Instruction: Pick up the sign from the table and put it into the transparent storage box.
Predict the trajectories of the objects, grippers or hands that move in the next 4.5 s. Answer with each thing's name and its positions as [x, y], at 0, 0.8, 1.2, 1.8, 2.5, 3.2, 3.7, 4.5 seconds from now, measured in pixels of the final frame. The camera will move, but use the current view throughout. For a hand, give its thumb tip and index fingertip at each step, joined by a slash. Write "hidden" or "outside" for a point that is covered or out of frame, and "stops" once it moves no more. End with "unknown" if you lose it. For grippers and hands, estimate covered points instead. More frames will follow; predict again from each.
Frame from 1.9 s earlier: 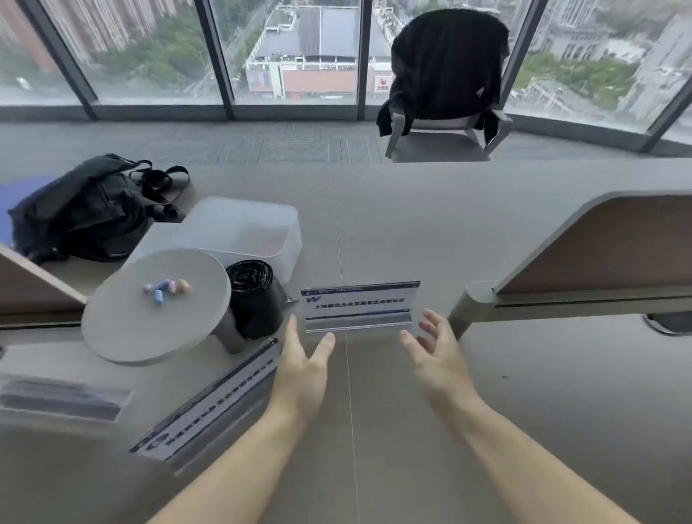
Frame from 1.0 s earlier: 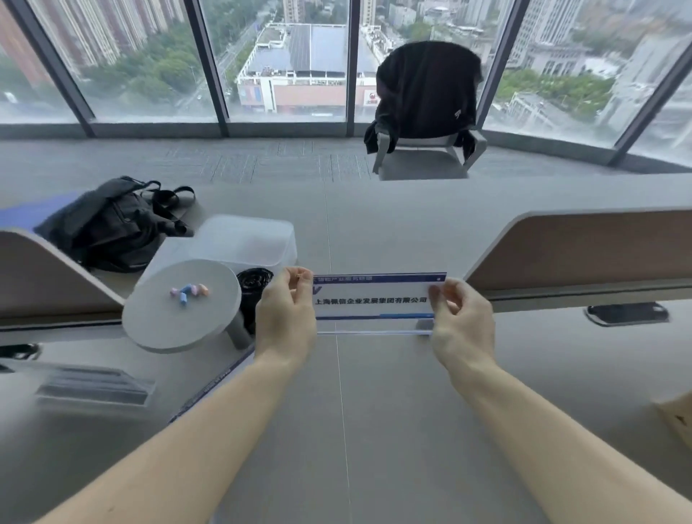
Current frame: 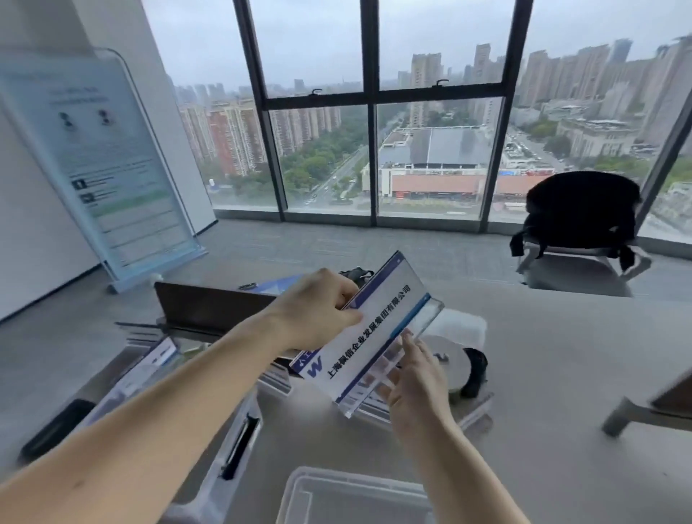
acrylic name sign with W logo: [368, 333] [121, 402] [138, 435] [136, 427] [129, 438] stops
acrylic name sign with round blue logo: [474, 414] [474, 414] [474, 414] [474, 414] [474, 414] [474, 414] [474, 414] [460, 427]
left hand: [365, 314]/[370, 317] [114, 380]/[97, 387] [120, 423]/[122, 427] [108, 426]/[123, 419] [154, 359]/[161, 341] [363, 374]/[367, 347] [436, 382]/[434, 364] [440, 436]/[439, 438]
right hand: [405, 336]/[387, 334] [145, 394]/[139, 398] [155, 432]/[145, 433] [133, 444]/[130, 444] [173, 350]/[172, 346] [479, 413]/[478, 396] [560, 405]/[556, 391] [489, 414]/[488, 403]

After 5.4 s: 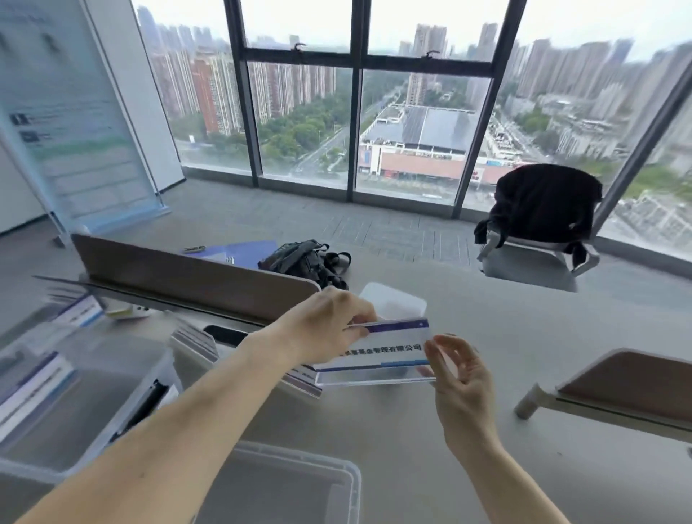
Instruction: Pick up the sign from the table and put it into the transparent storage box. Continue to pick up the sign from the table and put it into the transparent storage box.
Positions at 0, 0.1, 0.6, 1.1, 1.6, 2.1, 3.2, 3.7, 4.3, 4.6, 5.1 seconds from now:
acrylic name sign with round blue logo: [373, 352] [346, 342] [186, 344] [43, 356] [62, 402] [80, 402] [57, 401] stops
acrylic name sign with square-pattern logo: [301, 381] [301, 381] [301, 381] [301, 381] [301, 381] [301, 381] [301, 381] [301, 381] [301, 381] [296, 373] [287, 362]
left hand: [365, 327]/[371, 326] [335, 316]/[344, 316] [139, 313]/[155, 308] outside [21, 389]/[7, 396] [30, 391]/[27, 396] [40, 339]/[51, 316] [156, 361]/[165, 337] [253, 354]/[247, 340] [268, 360]/[264, 357] [263, 341]/[250, 351]
right hand: [427, 340]/[432, 333] [407, 340]/[439, 321] [165, 375]/[190, 360] [27, 363]/[33, 361] [56, 402]/[53, 400] [54, 410]/[74, 408] [61, 360]/[87, 345] [223, 374]/[240, 368] [298, 384]/[314, 382] [312, 376]/[313, 377] [311, 355]/[303, 362]

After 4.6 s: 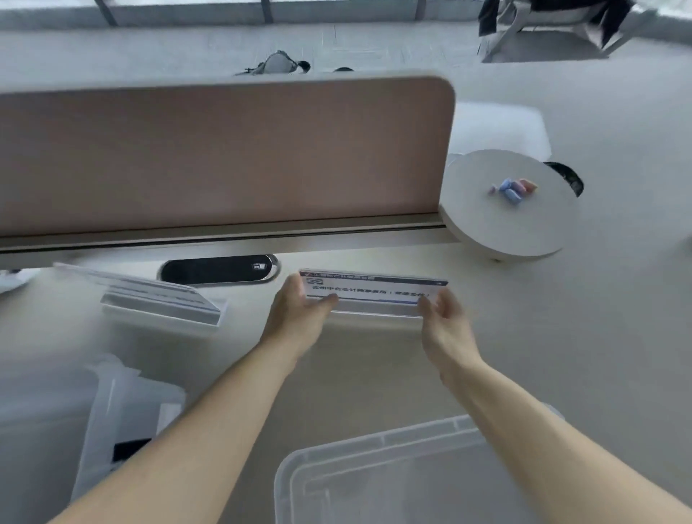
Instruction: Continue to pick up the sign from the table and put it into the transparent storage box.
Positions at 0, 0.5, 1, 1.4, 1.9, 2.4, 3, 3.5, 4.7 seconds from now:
acrylic name sign with square-pattern logo: [373, 294] [380, 288] hidden hidden outside outside outside outside outside
left hand: [330, 294]/[318, 289] [336, 271]/[309, 298] unknown
right hand: [422, 295]/[425, 296] [466, 270]/[439, 285] unknown

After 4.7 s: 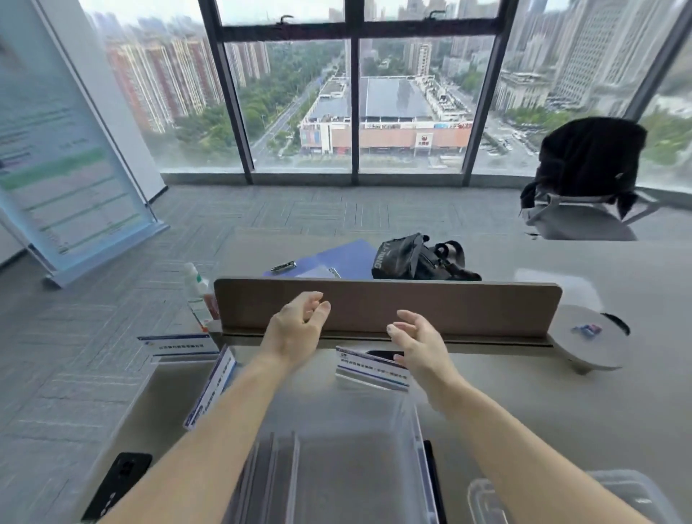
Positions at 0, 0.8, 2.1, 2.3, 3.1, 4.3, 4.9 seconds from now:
acrylic name sign with long text and dark logo: [373, 370] [373, 371] [353, 264] [344, 269] [330, 413] [323, 479] [317, 481]
left hand: [326, 305]/[325, 297] [337, 359]/[333, 363] [307, 249]/[296, 259] [290, 261]/[268, 269] [308, 385]/[308, 403] [320, 474]/[311, 496] [307, 481]/[304, 496]
right hand: [388, 327]/[393, 314] [401, 378]/[402, 381] [421, 241]/[413, 255] [421, 230]/[414, 243] [354, 400]/[350, 398] [337, 505]/[328, 493] [324, 501]/[320, 496]

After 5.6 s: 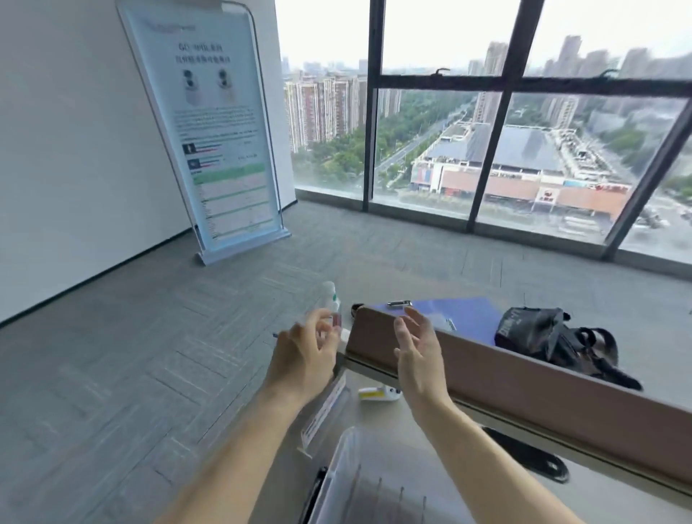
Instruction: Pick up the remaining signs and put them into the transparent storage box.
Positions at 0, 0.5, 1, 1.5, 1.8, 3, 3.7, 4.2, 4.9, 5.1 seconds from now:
acrylic name sign with KPMG logo: [324, 411] [324, 411] [325, 392] [315, 394] [312, 349] [533, 522] outside outside outside outside
left hand: [336, 325]/[333, 312] [313, 361]/[304, 345] [303, 412]/[306, 411] [287, 386]/[294, 385] [290, 341]/[293, 342] [520, 448]/[524, 474] outside outside outside outside
right hand: [398, 320]/[400, 308] [336, 321]/[337, 305] [332, 376]/[330, 358] [335, 391]/[331, 392] [335, 343]/[336, 338] [604, 517]/[559, 498] outside outside outside outside

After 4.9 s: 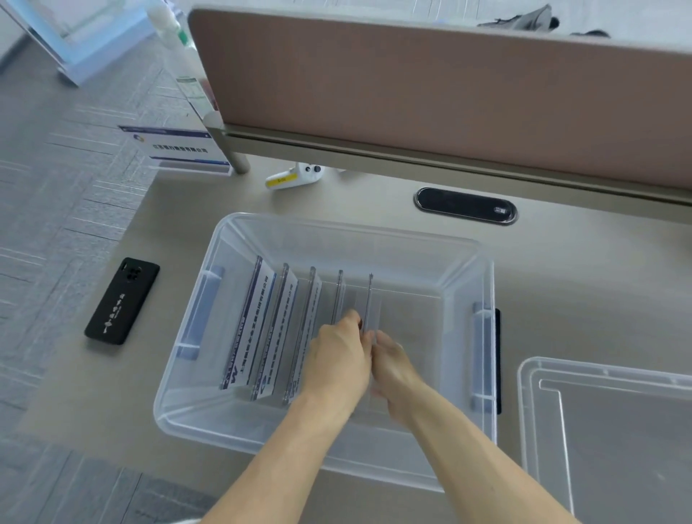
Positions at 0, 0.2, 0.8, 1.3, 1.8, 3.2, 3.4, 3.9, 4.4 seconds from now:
acrylic name sign with KPMG logo: [365, 330] [354, 374] stops
acrylic name sign with multicolored logo: [178, 150] [178, 150] [178, 150] [178, 150] [173, 149] [170, 152] [203, 115] [504, 189] [432, 278]
left hand: [370, 326]/[360, 334] [370, 303]/[352, 307] outside outside [79, 118]/[75, 105] outside/[8, 74] outside unknown
right hand: [365, 340]/[364, 335] [377, 313]/[391, 295] outside outside [129, 113]/[162, 105] [105, 105]/[169, 108] [113, 64]/[112, 97] unknown

